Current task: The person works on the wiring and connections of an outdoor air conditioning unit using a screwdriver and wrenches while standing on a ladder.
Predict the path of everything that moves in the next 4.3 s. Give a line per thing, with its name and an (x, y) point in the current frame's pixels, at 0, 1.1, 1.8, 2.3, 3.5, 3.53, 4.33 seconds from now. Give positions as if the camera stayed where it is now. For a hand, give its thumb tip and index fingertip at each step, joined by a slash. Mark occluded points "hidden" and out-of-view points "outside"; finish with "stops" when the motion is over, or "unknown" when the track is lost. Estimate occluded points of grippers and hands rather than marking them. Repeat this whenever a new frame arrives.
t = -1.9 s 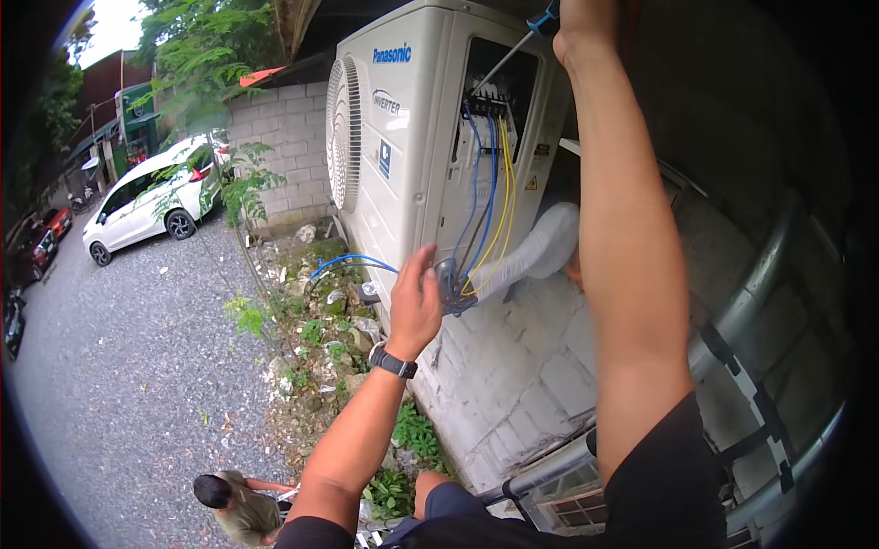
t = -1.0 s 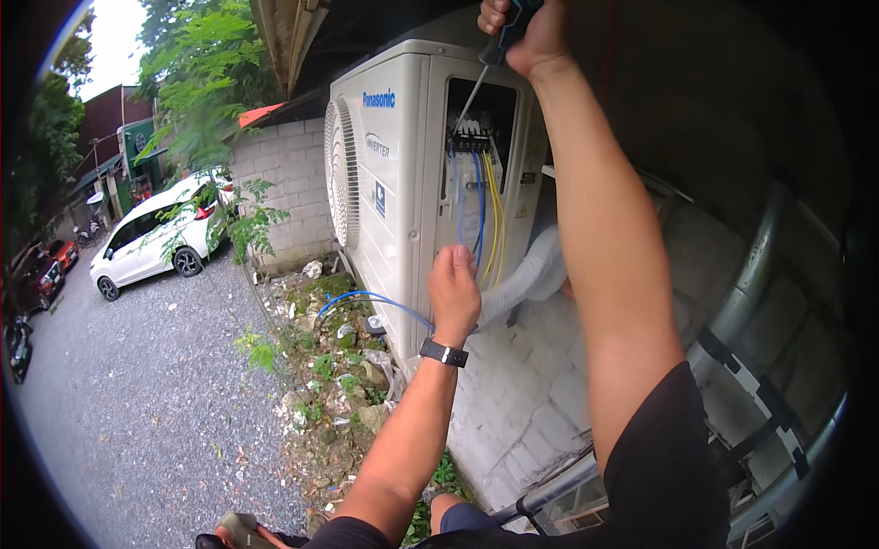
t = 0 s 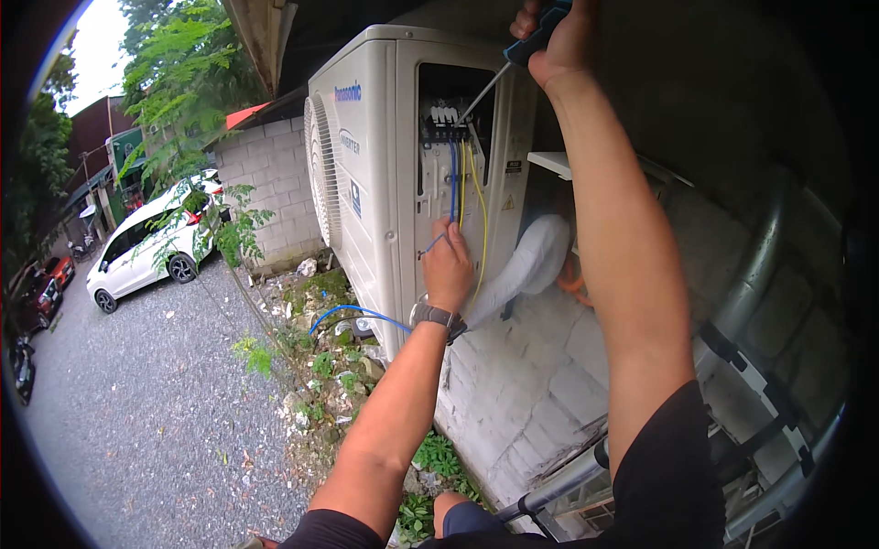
right hand: outside outside/(571, 6) outside outside outside/(571, 9) stops

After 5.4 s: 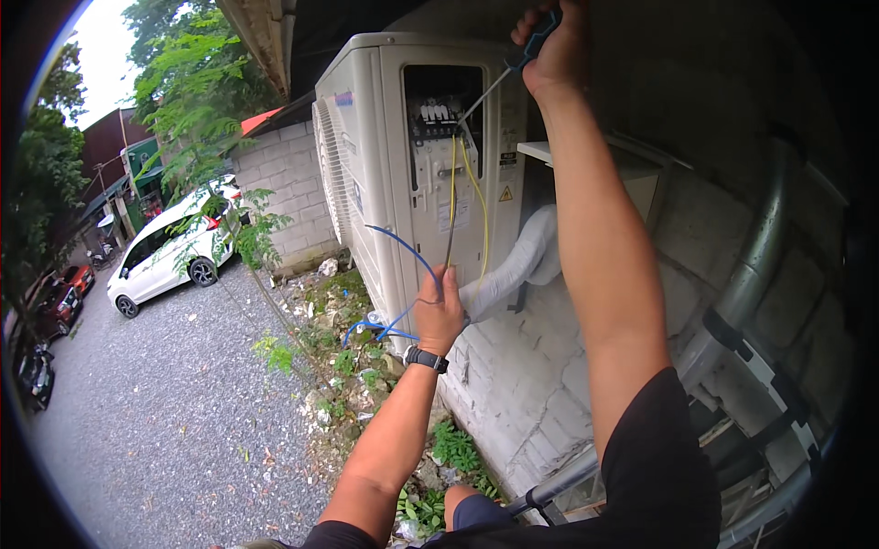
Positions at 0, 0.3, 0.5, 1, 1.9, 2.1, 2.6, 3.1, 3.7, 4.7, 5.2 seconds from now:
blue and black screwdriver: (515, 65) (514, 75) (520, 81) (502, 68) (515, 70) (510, 69) (510, 75) (499, 81) (494, 87) (518, 70) (505, 64)
bunch of blue, yellow and black wires: (445, 258) (446, 262) (447, 263) (448, 271) (446, 259) (438, 261) (446, 266) (446, 265) (450, 263) (466, 270) (463, 332)
left hand: (451, 273)/(448, 269) (451, 275)/(449, 272) (454, 275)/(452, 272) (459, 286)/(456, 283) (459, 268)/(460, 258) (453, 272)/(458, 266) (459, 271)/(465, 270) (460, 272)/(465, 270) (462, 272)/(467, 267) (478, 274)/(480, 272) (476, 339)/(478, 337)
right hand: outside/(551, 11) (575, 7)/(546, 22) (585, 15)/(553, 26) outside/(528, 12) outside/(535, 18) outside/(537, 4) outside/(530, 22) (546, 2)/(511, 33) (527, 17)/(499, 42) outside/(546, 15) outside/(525, 6)

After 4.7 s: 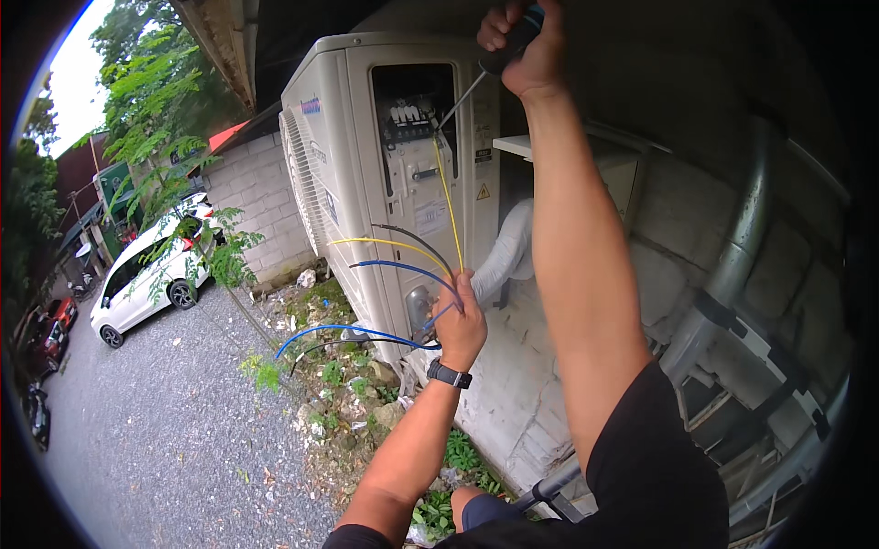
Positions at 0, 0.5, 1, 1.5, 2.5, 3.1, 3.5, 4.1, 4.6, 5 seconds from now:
blue and black screwdriver: (490, 66) (477, 60) (440, 81) (497, 312) (529, 408) (582, 413) (580, 407) stops
bunch of blue, yellow and black wires: (448, 274) (450, 337) (412, 396) (482, 383) (461, 371) (435, 293) (449, 287) (448, 304) (441, 268) (455, 221)
left hand: (461, 277)/(463, 275) (464, 343)/(466, 340) (412, 379)/(429, 375) (514, 398)/(512, 386) (461, 343)/(433, 337) (403, 285)/(415, 290) (368, 372)/(393, 352) (418, 351)/(435, 337) (443, 294)/(437, 299) (468, 266)/(450, 263)
right hand: outside/(517, 8) outside outside/(433, 1) (454, 317)/(473, 309) (515, 359)/(506, 366) (572, 369)/(561, 370) (564, 367)/(563, 369) (571, 365)/(573, 368) stops

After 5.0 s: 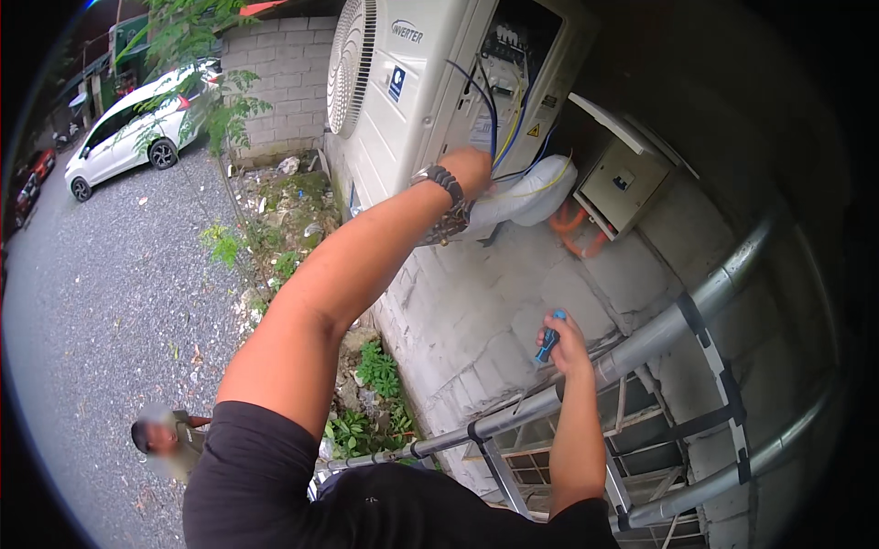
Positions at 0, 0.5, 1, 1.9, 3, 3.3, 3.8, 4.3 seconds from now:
blue and black screwdriver: (545, 351) (545, 362) (541, 356) (532, 354) (710, 146) hidden hidden hidden
bunch of blue, yellow and black wires: (496, 144) (451, 190) stops
left hand: (494, 188)/(477, 179) (383, 288)/(388, 278) (431, 307)/(437, 266) (256, 469)/(257, 472) (264, 456)/(267, 455) (273, 458)/(275, 456) (268, 485)/(267, 482) (353, 470)/(357, 464)
right hand: (549, 319)/(551, 317) (550, 320)/(551, 320) (538, 312)/(537, 310) (541, 321)/(545, 315) (709, 150)/(734, 155) (689, 132)/(716, 130) (682, 146)/(693, 142) (444, 397)/(453, 376)

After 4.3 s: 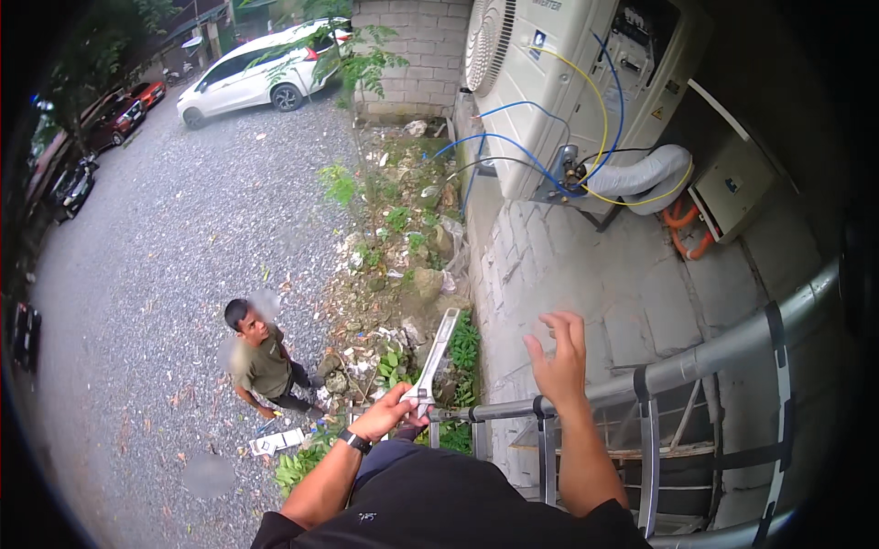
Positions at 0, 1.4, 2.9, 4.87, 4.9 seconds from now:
silver adjustable wrench: (433, 364) (617, 343) (635, 346) (492, 263) (495, 259)
left hand: (411, 402)/(416, 399) (353, 389)/(358, 388) (334, 383)/(341, 389) (509, 268)/(513, 260) (513, 264)/(518, 257)
right hand: (534, 337)/(549, 318) (621, 363)/(632, 360) (636, 359)/(642, 357) (504, 288)/(512, 279) (509, 282)/(518, 274)

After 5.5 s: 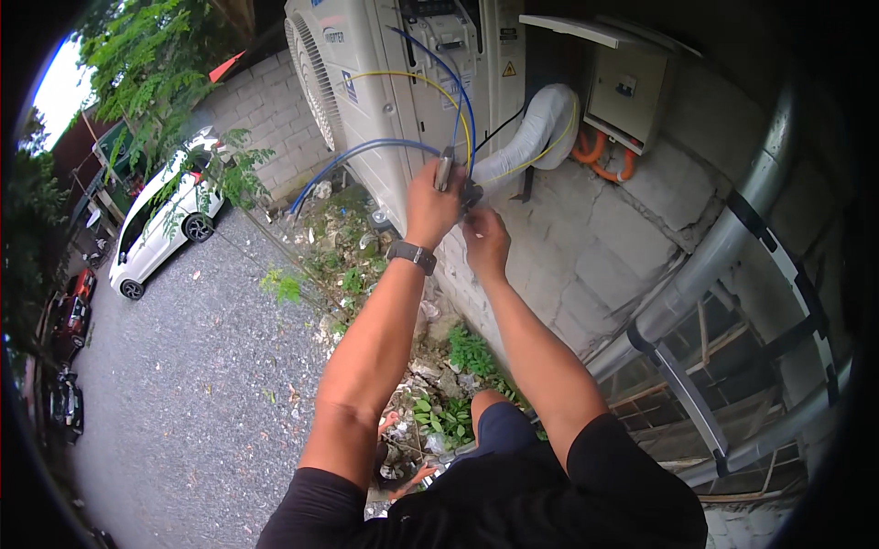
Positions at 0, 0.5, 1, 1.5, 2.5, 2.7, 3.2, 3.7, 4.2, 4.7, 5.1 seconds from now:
bunch of blue, yellow and black wires: (456, 140) (474, 114) (471, 109) (469, 109) (472, 116) (479, 124) (454, 149) (463, 129) stops
silver adjustable wrench: (444, 174) (464, 135) (463, 137) (463, 138) (446, 181) (472, 224) (483, 259) (476, 252) (463, 250) (462, 246) (457, 253)
left hand: (461, 172)/(455, 173) (478, 141)/(468, 136) (477, 142)/(469, 139) (482, 141)/(475, 136) (474, 144)/(466, 147) (474, 158)/(470, 158) (474, 221)/(464, 163) (477, 185)/(458, 160) (479, 188)/(462, 159) (480, 187)/(465, 158) (476, 185)/(458, 161)
right hand: (464, 225)/(475, 215) (469, 213)/(466, 224) (465, 238)/(467, 230) (470, 213)/(478, 220) (449, 190)/(456, 187) (475, 209)/(472, 204) (478, 248)/(481, 260) (472, 241)/(471, 252) (467, 241)/(458, 247) (466, 239)/(456, 248) (460, 241)/(452, 255)

